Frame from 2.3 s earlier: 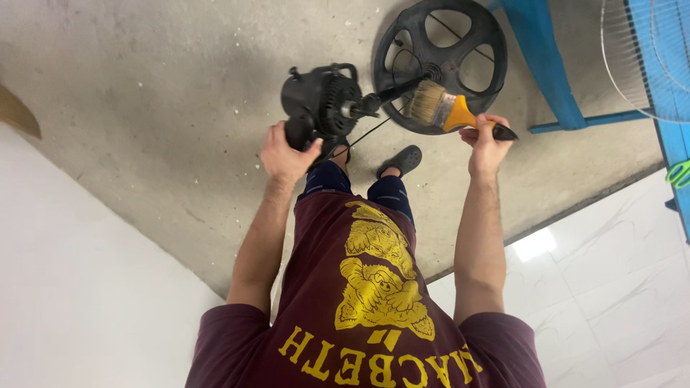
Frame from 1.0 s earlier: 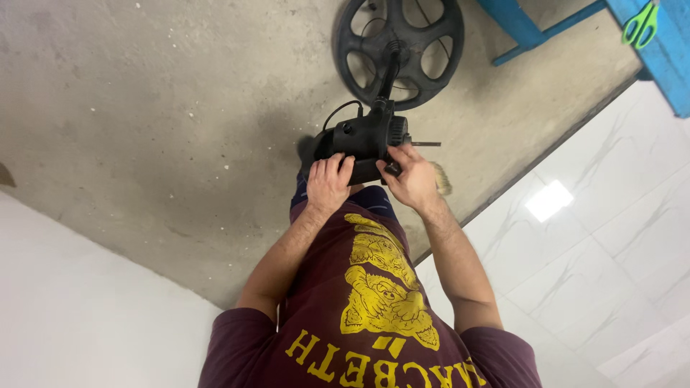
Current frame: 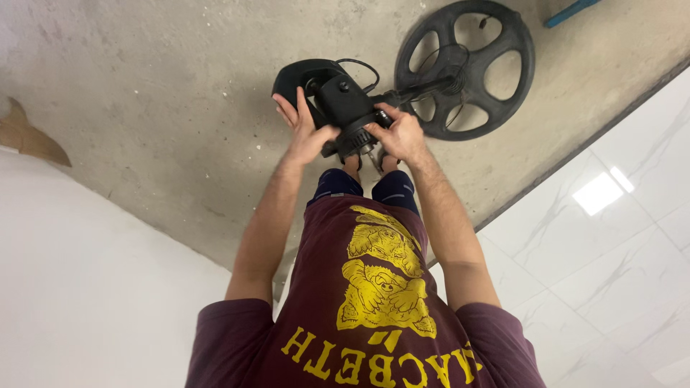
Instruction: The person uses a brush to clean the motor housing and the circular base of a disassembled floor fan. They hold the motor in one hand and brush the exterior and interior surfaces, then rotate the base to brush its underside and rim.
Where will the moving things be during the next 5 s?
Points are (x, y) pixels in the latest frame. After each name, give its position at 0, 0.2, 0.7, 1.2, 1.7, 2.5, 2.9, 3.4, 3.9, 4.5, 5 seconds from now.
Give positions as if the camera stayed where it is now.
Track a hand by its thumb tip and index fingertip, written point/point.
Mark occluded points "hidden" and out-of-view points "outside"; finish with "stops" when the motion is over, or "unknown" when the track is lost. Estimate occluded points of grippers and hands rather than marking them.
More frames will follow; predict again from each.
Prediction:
black floor fan body with motor, pole and round base: (390, 98) (386, 104) (384, 103) (369, 100) (355, 93) (356, 83) (351, 76) (350, 84) (345, 85) (346, 87) (354, 84)
paintbrush with orange and black handle: (379, 140) (381, 138) (378, 130) (451, 99) (347, 136) (356, 122) (355, 120) (356, 135) (352, 149) (359, 137) (365, 114)
left hand: (337, 137)/(294, 89) (350, 133)/(286, 92) (329, 127)/(313, 124) (317, 115)/(293, 88) (284, 105)/(231, 82) (282, 94)/(231, 81) (275, 88)/(226, 86) (273, 98)/(225, 92) (265, 100)/(221, 91) (265, 103)/(221, 97) (271, 103)/(225, 98)
right hand: (366, 129)/(378, 107) (367, 132)/(369, 107) (355, 122)/(358, 108) (516, 94)/(484, 87) (361, 146)/(363, 146) (376, 135)/(378, 131) (378, 128)/(378, 125) (368, 134)/(369, 130) (359, 141)/(359, 137) (371, 140)/(368, 136) (377, 127)/(377, 127)

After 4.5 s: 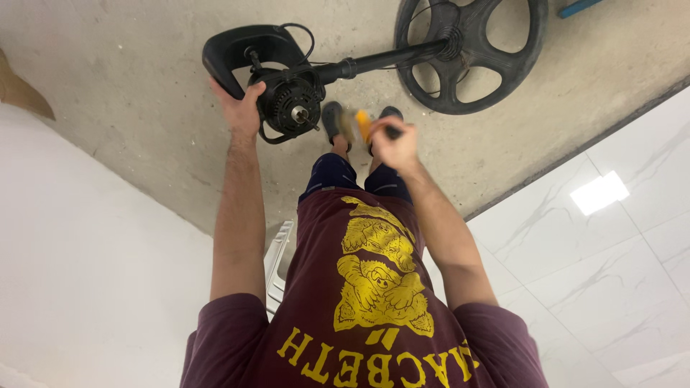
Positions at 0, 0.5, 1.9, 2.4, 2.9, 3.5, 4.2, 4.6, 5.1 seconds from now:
black floor fan body with motor, pole and round base: (350, 68) (359, 65) (353, 77) (355, 77) (360, 72) (377, 56) (361, 68) (361, 62) (359, 69)
paintbrush with orange and black handle: (363, 125) (371, 100) (357, 114) (345, 104) (414, 73) (382, 86) (372, 133) (365, 138) (386, 138)
left hand: (261, 85)/(212, 76) (268, 85)/(217, 78) (263, 99)/(221, 92) (278, 100)/(227, 78) (297, 82)/(242, 55) (276, 84)/(232, 76) (278, 87)/(232, 85) (279, 80)/(230, 80) (282, 78)/(231, 78)
right hand: (376, 128)/(373, 124) (384, 115)/(384, 114) (369, 120)/(369, 112) (352, 102)/(354, 99) (425, 92)/(426, 92) (400, 105)/(400, 105) (388, 123)/(389, 121) (383, 125)/(383, 123) (405, 128)/(404, 126)

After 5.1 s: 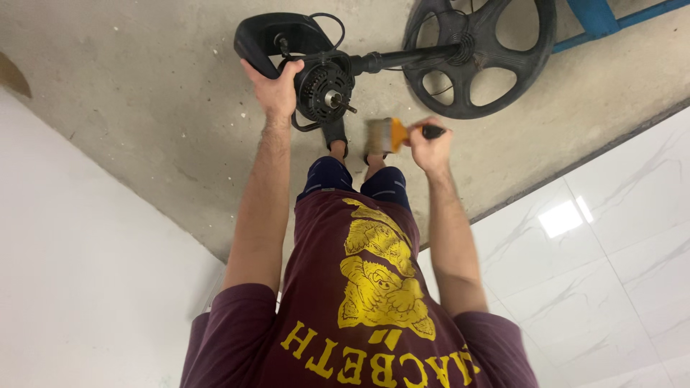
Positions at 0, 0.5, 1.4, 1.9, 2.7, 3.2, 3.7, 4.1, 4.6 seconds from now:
paintbrush with orange and black handle: (397, 134) (381, 101) (442, 89) (377, 136) (357, 151) (370, 141) (392, 114) (378, 123) (366, 133)
left hand: (298, 65)/(243, 62) (297, 57)/(241, 56) (306, 52)/(246, 52) stops
right hand: (417, 124)/(416, 123) (388, 108)/(393, 102) (440, 108)/(443, 99) (391, 152)/(388, 136) (373, 165)/(367, 151) (387, 152)/(383, 138) (395, 135)/(395, 121) (388, 136)/(388, 123) (379, 151)/(376, 139)

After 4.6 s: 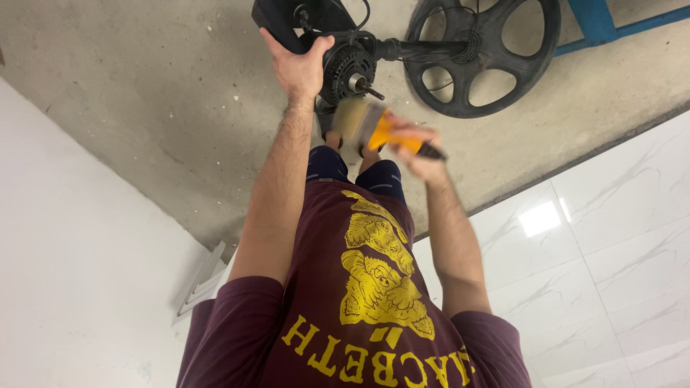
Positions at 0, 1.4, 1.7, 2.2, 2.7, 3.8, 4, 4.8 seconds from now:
paintbrush with orange and black handle: (383, 129) (386, 131) (420, 95) (398, 119) (413, 118) (375, 110) (377, 125) (356, 120)
left hand: (329, 41)/(261, 31) (329, 41)/(262, 32) (329, 43)/(262, 33) (328, 44)/(261, 33) (329, 42)/(262, 31) (343, 36)/(267, 22) (345, 35)/(268, 21) (330, 44)/(260, 31)
right hand: (395, 148)/(393, 135) (401, 145)/(403, 131) (424, 118)/(428, 103) (409, 140)/(407, 128) (420, 136)/(419, 127) (381, 151)/(378, 138) (382, 150)/(378, 145) (364, 141)/(362, 137)

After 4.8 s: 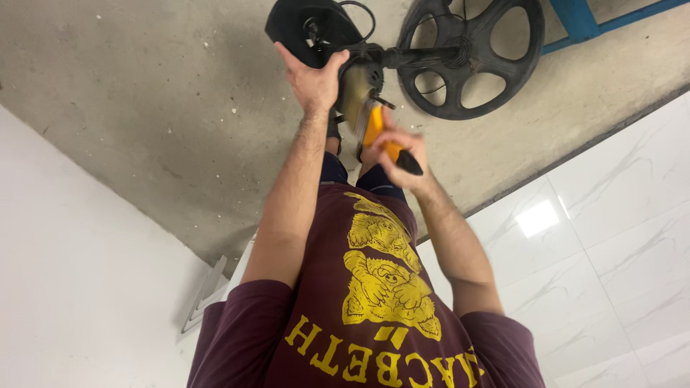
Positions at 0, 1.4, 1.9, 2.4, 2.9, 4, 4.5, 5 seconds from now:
paintbrush with orange and black handle: (374, 125) (388, 133) (417, 114) (399, 120) (369, 148) (417, 121) (415, 120) (388, 133)
right hand: (383, 144)/(381, 141) (393, 151)/(398, 145) (425, 128)/(434, 121) (409, 133)/(413, 124) (384, 163)/(385, 156) (418, 136)/(424, 130) (415, 137)/(423, 130) (401, 141)/(405, 133)

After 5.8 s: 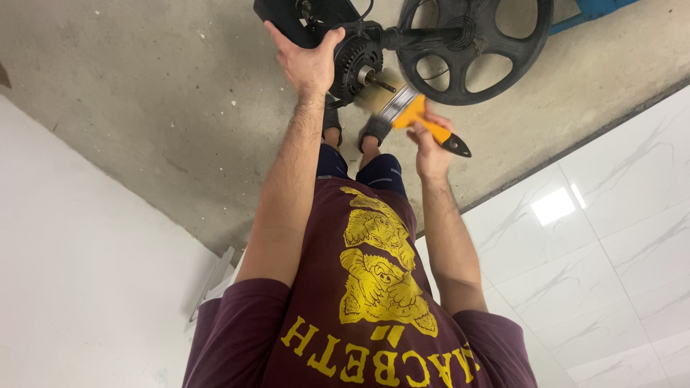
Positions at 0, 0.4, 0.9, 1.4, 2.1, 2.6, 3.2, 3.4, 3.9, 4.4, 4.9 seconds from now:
paintbrush with orange and black handle: (411, 111) (415, 110) (437, 87) (418, 120) (395, 123) (393, 130) (406, 112) (388, 136) (404, 109) (413, 94) (424, 95)
left hand: (339, 33)/(265, 24) (337, 36)/(263, 27) (338, 37)/(266, 28) (339, 38)/(267, 28) (340, 33)/(267, 22) (339, 33)/(265, 22) (336, 36)/(262, 27) (328, 36)/(256, 27) (320, 38)/(252, 30) (324, 41)/(255, 32) (332, 43)/(262, 35)
right hand: (416, 128)/(423, 120) (421, 128)/(428, 118) (434, 113)/(437, 105) (426, 134)/(436, 125) (408, 133)/(419, 126) (404, 139)/(414, 132) (414, 128)/(425, 123) (407, 143)/(416, 131) (414, 118)/(417, 112) (420, 108)/(423, 103) (426, 109)/(434, 105)

